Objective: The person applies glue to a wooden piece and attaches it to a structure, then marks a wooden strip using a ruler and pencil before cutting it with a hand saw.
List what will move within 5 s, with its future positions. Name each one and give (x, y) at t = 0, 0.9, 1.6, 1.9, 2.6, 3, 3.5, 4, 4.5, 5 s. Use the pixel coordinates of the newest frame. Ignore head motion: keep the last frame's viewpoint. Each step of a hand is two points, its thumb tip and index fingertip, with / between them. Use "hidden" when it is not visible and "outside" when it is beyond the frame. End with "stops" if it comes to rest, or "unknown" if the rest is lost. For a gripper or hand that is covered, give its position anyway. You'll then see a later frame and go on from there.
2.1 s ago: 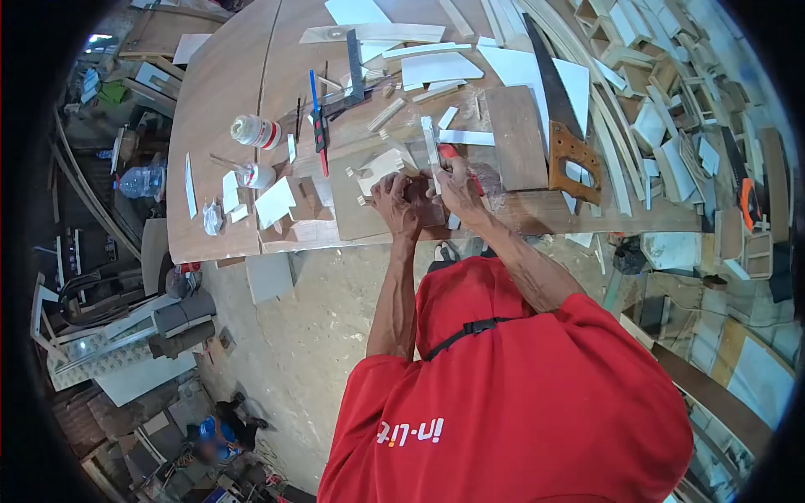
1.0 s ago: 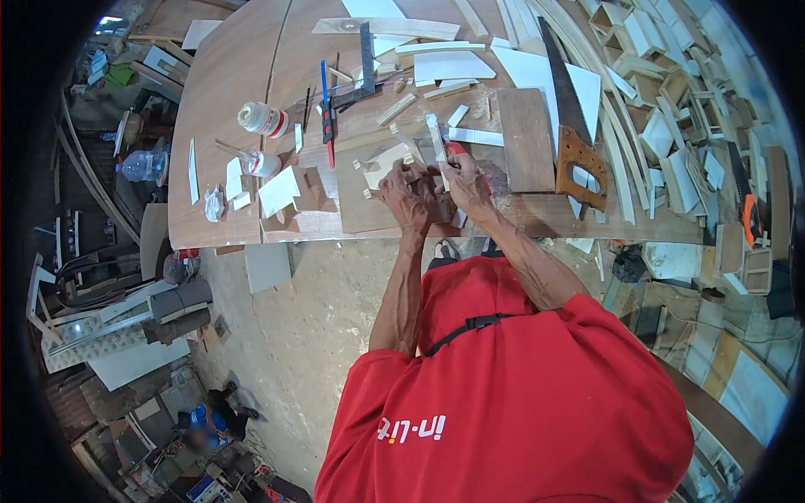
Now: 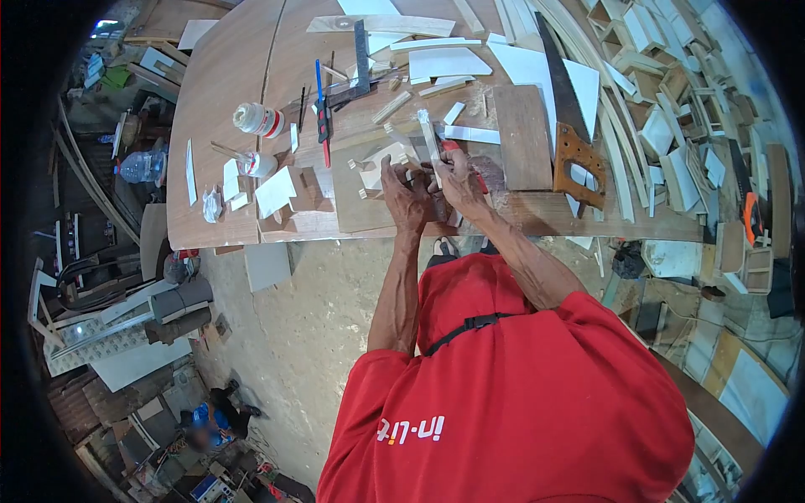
short flat pale wooden stick: (430, 142) (437, 144) (479, 141) (449, 205) (389, 172) stops
left hand: (418, 173)/(390, 157) (418, 175)/(387, 156) (389, 215)/(350, 205) (371, 210)/(339, 189) (372, 199)/(344, 171) (360, 197)/(332, 171) (356, 174)/(337, 149) (357, 173)/(337, 148) (359, 170)/(339, 147) (358, 169)/(344, 152)
right hand: (437, 161)/(441, 160) (441, 163)/(443, 163) (489, 172)/(484, 172) (465, 235)/(469, 217) (388, 197)/(399, 191) (387, 188)/(401, 182) stops

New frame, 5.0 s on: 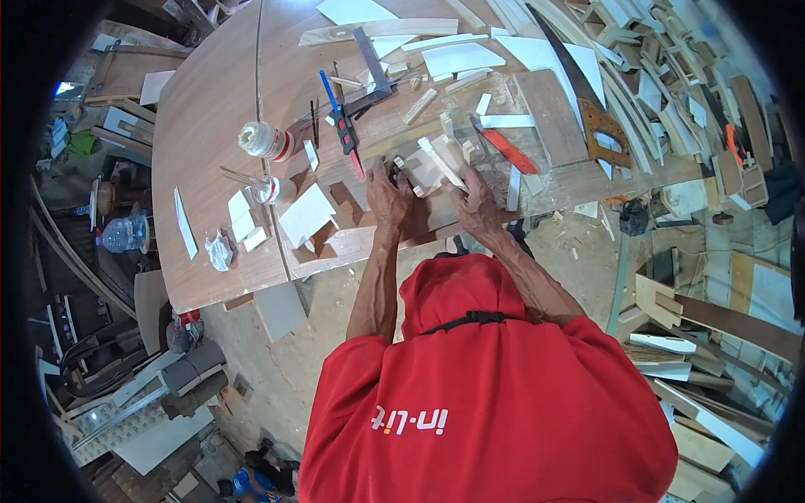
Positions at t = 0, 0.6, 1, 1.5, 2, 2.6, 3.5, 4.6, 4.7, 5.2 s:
short flat pale wooden stick: (441, 165) (442, 165) (442, 165) (441, 166) (441, 166) (440, 166) (428, 168) (456, 201) (455, 201) (513, 204)
left hand: (403, 172)/(384, 157) (402, 174)/(374, 152) (400, 173)/(376, 154) (398, 174)/(377, 156) (403, 173)/(375, 152) (404, 180)/(377, 157) (403, 172)/(376, 155) (404, 198)/(376, 156) (405, 200)/(377, 157) (393, 202)/(368, 169)
right hand: (449, 183)/(457, 179) (446, 183)/(457, 178) (448, 185)/(457, 179) (449, 185)/(457, 178) (454, 188)/(456, 179) (455, 188)/(459, 177) (445, 178)/(448, 176) (474, 214)/(476, 212) (474, 214)/(475, 212) (512, 227)/(513, 227)

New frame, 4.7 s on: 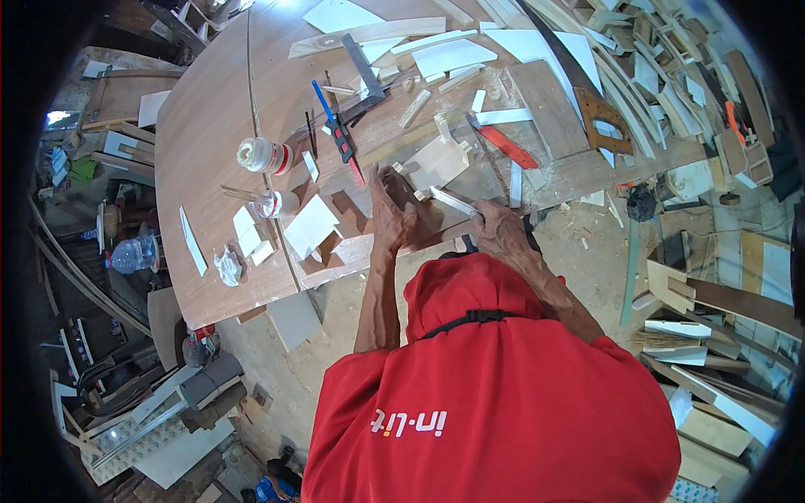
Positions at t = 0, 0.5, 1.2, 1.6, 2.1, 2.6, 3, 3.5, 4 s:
short flat pale wooden stick: (457, 202) (516, 201) (480, 105) (472, 104) (512, 110) (516, 153) (520, 153) (518, 157) (520, 163)
short square wooden batten: (414, 108) (414, 108) (414, 108) (414, 108) (414, 108) (419, 101) (414, 111) (408, 132) (414, 135)
left hand: (407, 204)/(375, 164) (395, 208)/(367, 177) (403, 191)/(379, 177) (397, 187)/(377, 174) (374, 152)/(365, 130) (412, 111)/(403, 103) (409, 113)/(404, 109) (393, 150)/(390, 137) (399, 151)/(396, 140)
right hand: (476, 214)/(478, 211) (516, 224)/(517, 224) (480, 128)/(477, 142) (473, 124)/(468, 140) (507, 129)/(509, 135) (515, 170)/(516, 175) (517, 171)/(519, 176) (514, 176)/(516, 180) (516, 183)/(516, 188)

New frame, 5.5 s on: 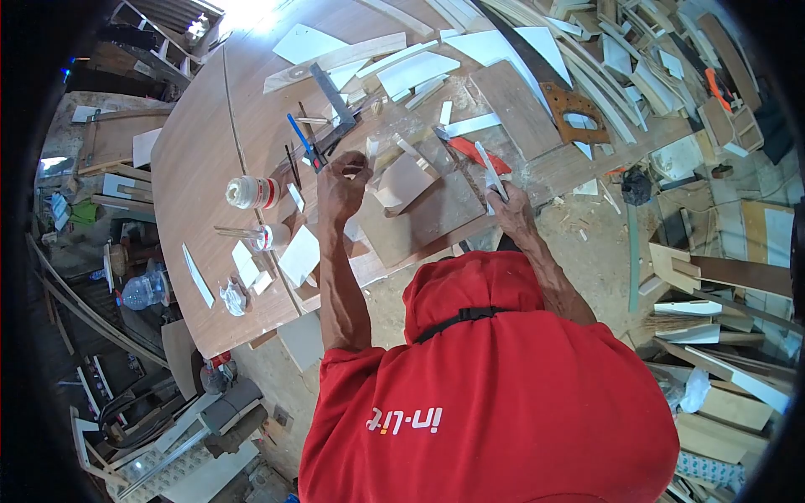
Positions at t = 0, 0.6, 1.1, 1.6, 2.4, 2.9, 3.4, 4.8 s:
short flat pale wooden stick: (492, 171) (506, 168) (514, 161) (537, 161) (438, 94) (249, 142) (224, 194) (234, 189)
short square wooden batten: (384, 155) (383, 124) (378, 132) stops
left hand: (369, 170)/(365, 161) (370, 132)/(370, 128) (378, 102)/(376, 96) (388, 76)/(382, 53) (317, 120)/(313, 104) (354, 230)/(340, 216) (349, 286)/(338, 277) (360, 258)/(350, 250)
right hand: (490, 189)/(491, 196) (501, 180)/(505, 192) (508, 176)/(509, 180) (533, 174)/(534, 179) (455, 104)/(454, 97) (272, 134)/(270, 132) (236, 187)/(236, 181) (447, 26)/(456, 23)

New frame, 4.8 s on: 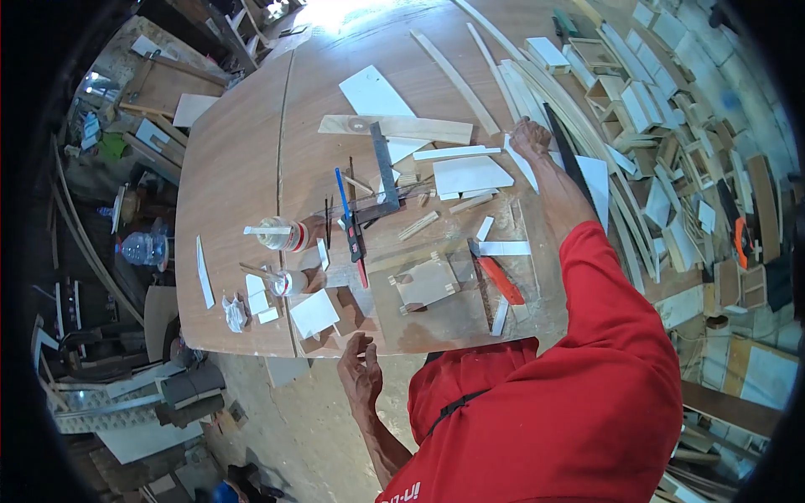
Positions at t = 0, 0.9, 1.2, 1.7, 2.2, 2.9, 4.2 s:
long thin wooden strip: (503, 88) (404, 124) (388, 158) (489, 173) (503, 181) (510, 190) (512, 196)
left hand: (371, 346)/(364, 334) (422, 216)/(420, 206) (391, 254)/(391, 244) (388, 281)/(385, 256) (386, 289)/(377, 269) (389, 286)/(384, 273) (390, 284)/(388, 279)
right hand: (514, 129)/(524, 127) (422, 232)/(433, 221) (414, 254)/(419, 211) (462, 190)/(466, 194) (468, 209)/(471, 206) (473, 217)/(475, 216) (481, 217)/(479, 221)

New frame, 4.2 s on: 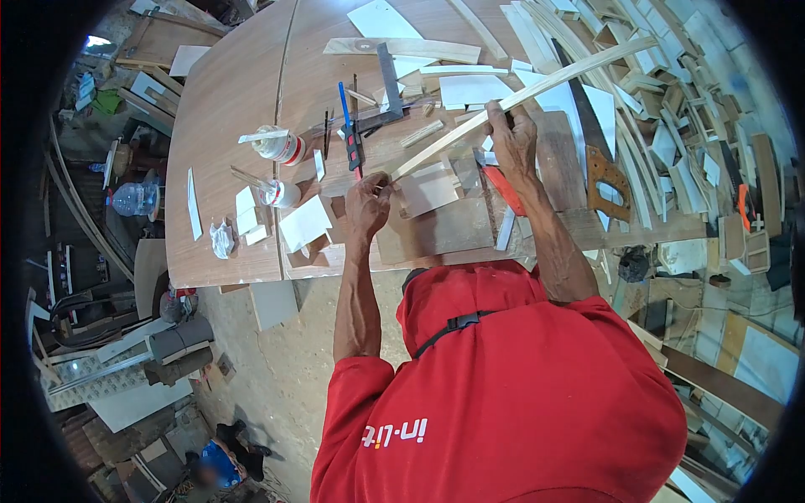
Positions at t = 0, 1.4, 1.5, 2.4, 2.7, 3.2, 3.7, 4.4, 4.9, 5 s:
long thin wooden strip: (522, 96) (531, 122) (535, 129) (537, 134) stops
left hand: (389, 187)/(388, 182) (388, 208)/(385, 198) (390, 213)/(388, 200) (396, 222)/(394, 210) stops
right hand: (491, 106)/(488, 115) (502, 127)/(498, 135) (507, 134)/(501, 141) (507, 145)/(502, 154) stops

